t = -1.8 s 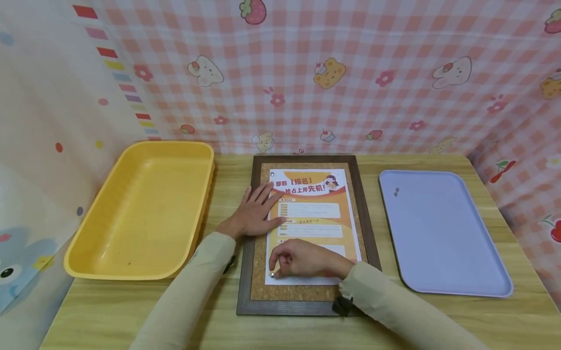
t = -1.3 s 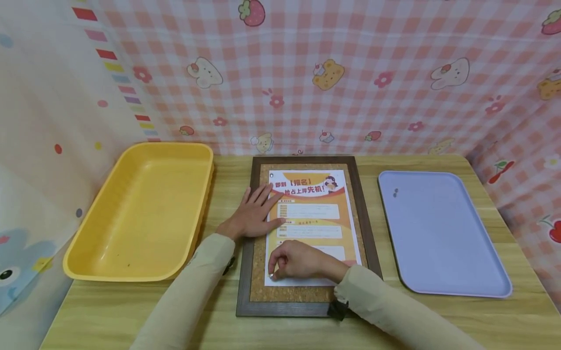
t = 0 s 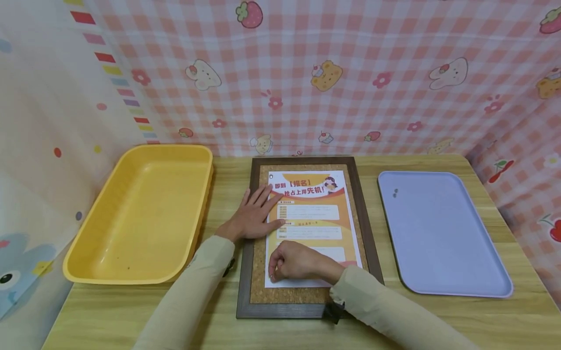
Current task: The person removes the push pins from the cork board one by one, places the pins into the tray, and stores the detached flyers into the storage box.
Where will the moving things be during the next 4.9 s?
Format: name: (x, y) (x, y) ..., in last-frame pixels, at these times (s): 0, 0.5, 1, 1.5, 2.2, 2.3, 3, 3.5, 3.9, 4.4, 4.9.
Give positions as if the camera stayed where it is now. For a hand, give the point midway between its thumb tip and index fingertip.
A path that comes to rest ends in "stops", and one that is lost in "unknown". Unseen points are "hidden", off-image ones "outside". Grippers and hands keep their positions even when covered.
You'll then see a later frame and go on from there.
round metal push pin: hidden hidden hidden hidden hidden hidden hidden (284, 272) (294, 267) (305, 262) (322, 243)
right hand: (273, 273) (273, 273) (274, 273) (275, 274) (273, 270) (273, 270) (275, 269) (282, 267) (292, 261) (303, 256) (321, 241)

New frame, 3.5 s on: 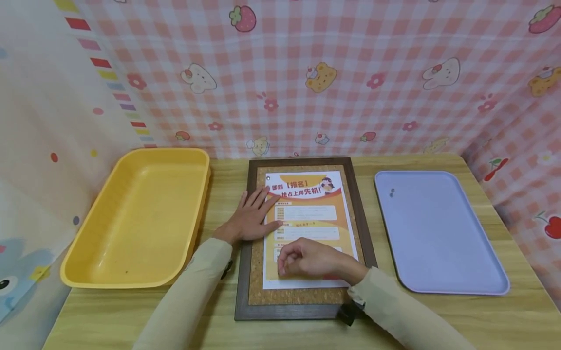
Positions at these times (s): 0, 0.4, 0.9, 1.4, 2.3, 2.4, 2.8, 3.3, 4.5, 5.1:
round metal push pin: (281, 273) (292, 268) (302, 263) (319, 244) (369, 213) (376, 206) (390, 195) (397, 190) (396, 196) (396, 196)
right hand: (280, 268) (289, 262) (300, 256) (318, 242) (366, 211) (371, 207) (383, 194) (391, 189) (390, 193) (390, 195)

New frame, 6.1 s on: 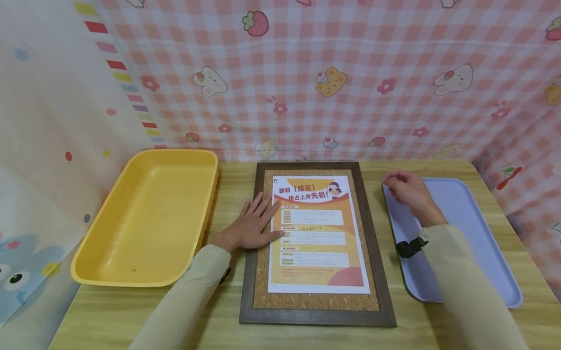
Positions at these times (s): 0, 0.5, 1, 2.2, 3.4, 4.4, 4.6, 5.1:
right hand: (377, 179) (340, 175) (308, 175) (275, 180) stops

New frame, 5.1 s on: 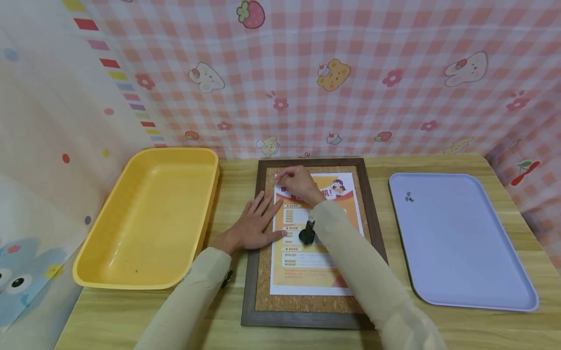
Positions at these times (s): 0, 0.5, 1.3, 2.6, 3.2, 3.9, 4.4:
round metal push pin: (276, 176) (278, 177) (290, 178) (325, 184) (334, 186) (364, 184) (385, 184)
right hand: (276, 179) (276, 181) (288, 180) (322, 185) (336, 185) (359, 183) (377, 183)

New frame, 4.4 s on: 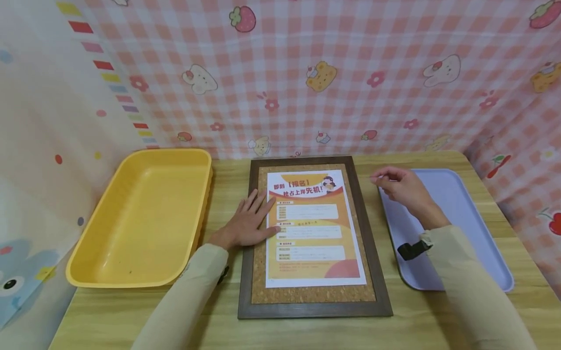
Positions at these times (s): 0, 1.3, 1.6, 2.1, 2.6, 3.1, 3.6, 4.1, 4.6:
round metal push pin: (372, 179) (399, 184) (400, 187) stops
right hand: (365, 178) (392, 183) (394, 186) (394, 188) (393, 188) (393, 187) (392, 186) (381, 180) (349, 177)

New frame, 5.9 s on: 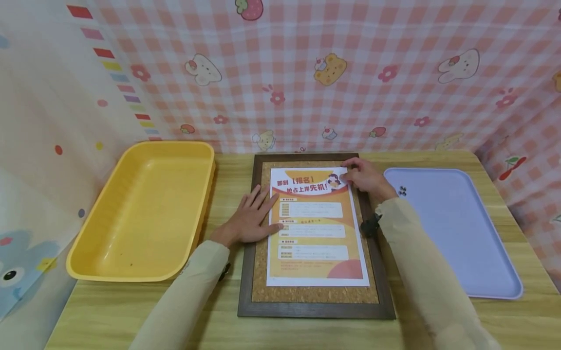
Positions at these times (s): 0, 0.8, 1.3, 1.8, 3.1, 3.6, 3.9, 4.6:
right hand: (337, 170) (337, 171) (337, 169) (335, 181) (336, 196) stops

